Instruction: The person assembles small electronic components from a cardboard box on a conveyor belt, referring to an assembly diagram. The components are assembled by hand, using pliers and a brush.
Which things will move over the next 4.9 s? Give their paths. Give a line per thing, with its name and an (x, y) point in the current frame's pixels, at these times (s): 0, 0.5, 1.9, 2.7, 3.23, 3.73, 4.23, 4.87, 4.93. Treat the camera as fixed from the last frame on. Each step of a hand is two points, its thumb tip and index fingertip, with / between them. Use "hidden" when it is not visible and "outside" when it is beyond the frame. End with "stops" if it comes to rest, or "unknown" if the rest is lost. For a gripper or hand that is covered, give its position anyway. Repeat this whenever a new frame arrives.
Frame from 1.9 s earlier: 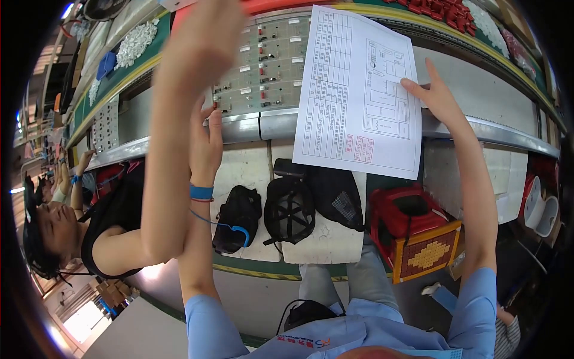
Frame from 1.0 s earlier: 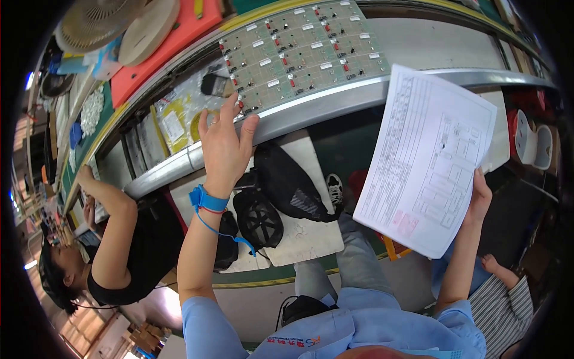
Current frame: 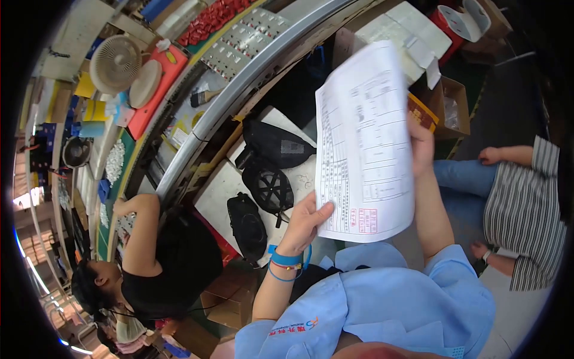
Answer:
white assembly diagram sheet: (366, 144) (282, 181) (355, 165) hidden hidden hidden hidden hidden hidden
left hand: (330, 201)/(329, 183) (269, 217)/(258, 208) (353, 211)/(347, 199) (405, 284)/(397, 281) (493, 237)/(492, 231) (524, 151)/(521, 146) (502, 120)/(497, 121) (489, 63)/(487, 67) (485, 56)/(483, 59)
right hand: (410, 113)/(391, 103) (398, 254)/(396, 247) (399, 300)/(397, 295) (433, 291)/(433, 287) (504, 244)/(503, 240) (515, 185)/(513, 183) (509, 118)/(509, 121) (478, 15)/(476, 16) (475, 14)/(473, 14)

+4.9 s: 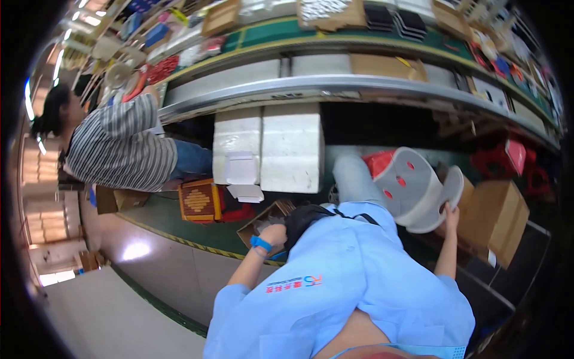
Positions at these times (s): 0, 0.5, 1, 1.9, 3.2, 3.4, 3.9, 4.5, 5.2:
white assembly diagram sheet: hidden hidden hidden hidden (296, 34) (283, 34) (274, 40) (393, 60) (398, 58)
red stool with gray backrest seat: (404, 186) (421, 180) hidden hidden hidden hidden hidden hidden hidden
left hand: (283, 238)/(281, 237) (354, 131)/(357, 130) (400, 131)/(400, 132) (395, 139)/(394, 137) (314, 50)/(311, 46) (277, 59)/(268, 57) (256, 52)/(253, 52) (387, 56)/(382, 45) (356, 48)/(349, 39)
right hand: (446, 203)/(450, 202) (444, 194)/(446, 192) (441, 192)/(440, 193) (452, 173)/(450, 174) (438, 84)/(438, 84) (440, 79)/(439, 79) (412, 65)/(409, 63) (422, 77)/(389, 68) (437, 54)/(431, 43)

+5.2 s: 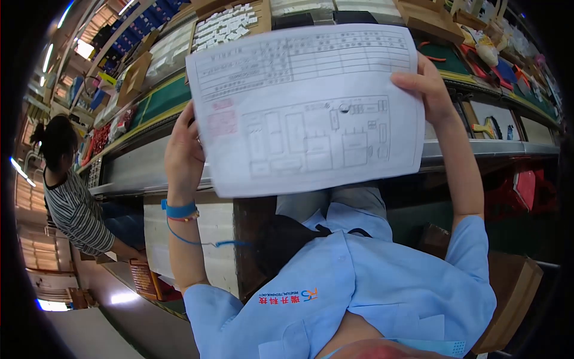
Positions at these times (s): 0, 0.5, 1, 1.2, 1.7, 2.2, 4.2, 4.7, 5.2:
white assembly diagram sheet: (307, 109) (314, 78) (335, 92) (325, 93) (320, 90) (314, 89) (298, 60) (330, 55) (320, 87)
left hand: (192, 129)/(199, 105) (244, 67)/(245, 62) (269, 87)/(273, 86) (259, 81)/(261, 82) (250, 78)/(252, 80) (243, 74)/(244, 76) (245, 74)/(245, 71) (242, 68)/(255, 65) (279, 80)/(282, 81)
right hand: (396, 77)/(382, 53) (384, 52)/(381, 43) (405, 60)/(395, 60) (407, 59)/(399, 61) (395, 53)/(386, 57) (398, 60)/(390, 60) (396, 47)/(376, 48) (376, 64)/(371, 63) (367, 72)/(359, 72)

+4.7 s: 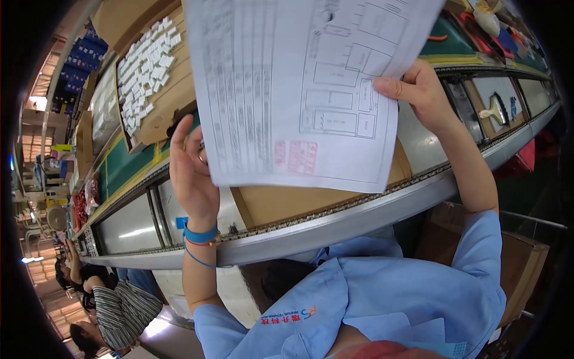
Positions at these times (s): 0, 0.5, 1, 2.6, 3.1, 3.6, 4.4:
white assembly diagram sheet: (300, 76) (296, 133) (288, 138) (281, 117) stops
left hand: (175, 151)/(195, 119) (234, 141)/(239, 133) (227, 145)/(229, 134) (230, 146)/(233, 135) stops
right hand: (379, 85)/(367, 76) (369, 106)/(351, 97) (370, 104)/(355, 87) (367, 115)/(354, 103) stops

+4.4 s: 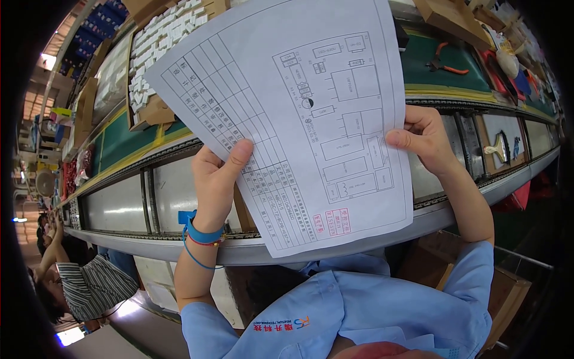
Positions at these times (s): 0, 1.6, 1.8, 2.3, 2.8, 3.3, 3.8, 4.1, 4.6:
white assembly diagram sheet: (303, 124) (297, 127) (298, 127) (298, 128) (299, 134) (299, 132) (360, 98) (344, 95) (349, 94)
small white rectangular component: hidden hidden hidden hidden hidden hidden hidden (160, 86) (179, 76)

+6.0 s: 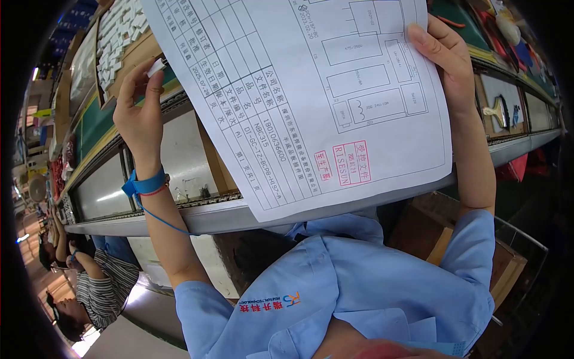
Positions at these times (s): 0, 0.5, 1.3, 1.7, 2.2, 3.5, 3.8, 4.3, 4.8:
white assembly diagram sheet: (309, 81) (302, 79) (300, 75) (286, 74) (271, 29) (293, 36) (296, 34) (291, 103) (285, 105)
small white rectangular component: (156, 67) (141, 61) hidden hidden hidden hidden hidden (137, 61) (137, 61)
left hand: (159, 74)/(152, 62) (141, 66)/(135, 58) (139, 51)/(135, 38) (197, 91)/(200, 85) (195, 85)/(203, 81) (247, 111)/(242, 107) (217, 123)/(208, 87) (184, 90)/(200, 84) (181, 82)/(204, 86)
right hand: (418, 32)/(394, 18) (417, 35)/(389, 19) (398, 40)/(374, 29) (398, 43)/(373, 31) (406, 35)/(389, 26) (432, 30)/(412, 23) (445, 30)/(423, 22) (418, 55)/(397, 51) (416, 54)/(400, 51)

